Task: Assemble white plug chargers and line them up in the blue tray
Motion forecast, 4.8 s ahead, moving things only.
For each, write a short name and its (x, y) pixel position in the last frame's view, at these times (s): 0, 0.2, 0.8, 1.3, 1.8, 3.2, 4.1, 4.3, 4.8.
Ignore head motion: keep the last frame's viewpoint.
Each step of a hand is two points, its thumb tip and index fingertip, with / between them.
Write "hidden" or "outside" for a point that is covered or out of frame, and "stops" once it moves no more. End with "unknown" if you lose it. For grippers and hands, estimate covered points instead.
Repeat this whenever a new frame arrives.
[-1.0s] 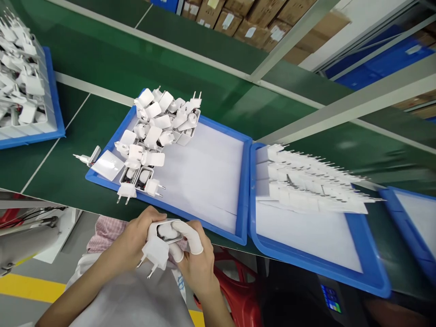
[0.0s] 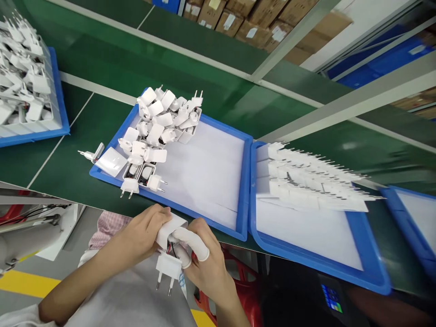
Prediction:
white plug charger: (171, 245) (170, 243) (174, 242) (179, 251) (189, 246) (158, 240) (162, 241) (163, 236) (157, 238)
left hand: (157, 229)/(174, 221) (162, 233)/(176, 223) (168, 244)/(175, 236) (175, 262)/(176, 246) (190, 263)/(190, 247) (168, 263)/(155, 234) (164, 252)/(163, 245) (166, 251)/(165, 241) (167, 257)/(159, 225)
right hand: (176, 238)/(169, 235) (182, 238)/(177, 233) (187, 253)/(188, 240) (191, 267)/(194, 246) (193, 248)/(197, 246) (172, 252)/(170, 238) (172, 253)/(171, 244) (171, 247)/(175, 239) (173, 254)/(168, 242)

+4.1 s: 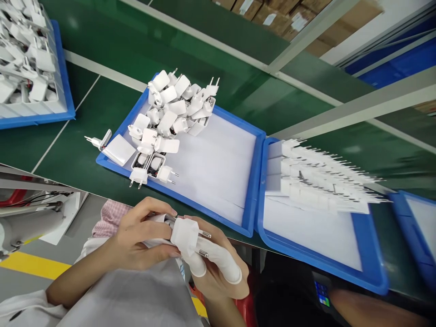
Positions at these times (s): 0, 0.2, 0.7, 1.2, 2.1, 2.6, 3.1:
white plug charger: (176, 233) (176, 229) (169, 230) (169, 212) stops
left hand: (179, 246)/(177, 238) (181, 244)/(179, 234) (177, 249)/(172, 217) (173, 218)/(173, 203) (163, 201)/(167, 203) (164, 202)/(170, 202) (163, 201)/(170, 200)
right hand: (184, 246)/(187, 237) (183, 239)/(192, 233) (184, 246)/(181, 234) (175, 220)/(170, 207) (178, 214)/(171, 202) (175, 209)/(171, 203) (176, 207)/(172, 203)

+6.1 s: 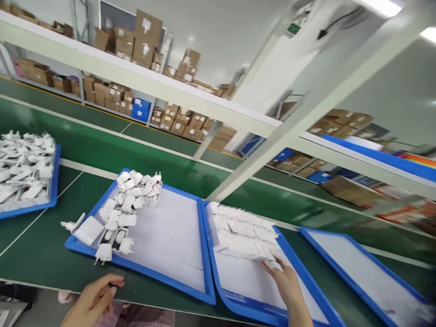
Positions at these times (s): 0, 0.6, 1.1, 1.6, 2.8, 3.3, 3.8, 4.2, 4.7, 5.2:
white plug charger: (150, 199) (150, 199) (157, 211) (146, 321) (130, 326) outside (136, 322) (148, 306) (140, 310) (132, 295)
left hand: (116, 280)/(123, 280) (115, 284)/(123, 286) (114, 288)/(123, 290) outside/(160, 325) outside/(152, 291) outside/(146, 272) outside/(145, 274) (136, 323)/(154, 290) outside/(138, 316) (126, 304)/(135, 298)
right hand: (268, 258)/(263, 249) (148, 213)/(154, 202) (153, 212)/(160, 198) (141, 304)/outside outside/(140, 308) outside/(141, 309) (146, 323)/(141, 315) (154, 319)/(158, 303) outside/(142, 306) (138, 309)/(137, 282)

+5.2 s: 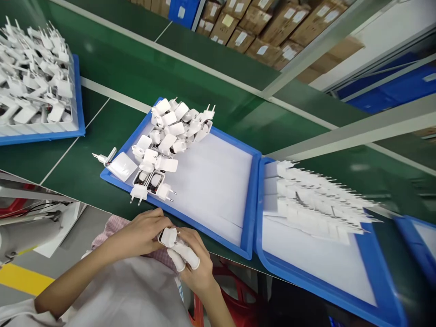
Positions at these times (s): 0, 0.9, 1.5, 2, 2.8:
left hand: (161, 237)/(170, 236) (164, 228)/(171, 224) (165, 225)/(173, 225) (162, 229)/(174, 225) (165, 221)/(177, 222)
right hand: (174, 246)/(175, 230) (170, 241)/(167, 231) (173, 239)/(172, 226) (174, 233)/(175, 227) (176, 233)/(174, 232)

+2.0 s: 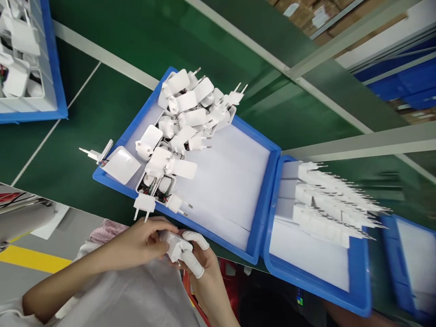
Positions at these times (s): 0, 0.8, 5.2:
left hand: (169, 244)/(182, 236) (172, 234)/(186, 234) unknown
right hand: (184, 250)/(182, 238) (185, 248)/(183, 246) (221, 108)/(226, 93)

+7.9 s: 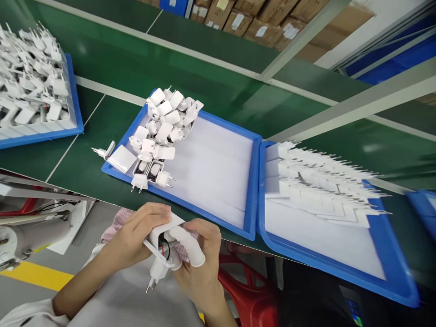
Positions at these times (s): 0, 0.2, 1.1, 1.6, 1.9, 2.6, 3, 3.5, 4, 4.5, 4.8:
white plug charger: (163, 243) (162, 242) (164, 241) (172, 243) (175, 239) (186, 236) (184, 242) (174, 239) (177, 256) (164, 218) (162, 221)
left hand: (165, 236)/(174, 220) (165, 234)/(173, 221) (171, 237)/(175, 222) (176, 239)/(183, 223) (174, 232)/(184, 219) (183, 238)/(186, 218) (188, 263)/(184, 249) (175, 250)/(172, 243) (174, 259)/(182, 244) (161, 224)/(170, 210) (157, 211)/(166, 211)
right hand: (174, 239)/(175, 228) (173, 237)/(169, 230) (178, 236)/(183, 234) (187, 238)/(186, 232) (186, 233)/(189, 228) (190, 245)/(211, 227) (200, 243)/(203, 239) (189, 248)/(191, 235) (193, 269)/(189, 245) (169, 227)/(165, 213) (166, 225)/(162, 213)

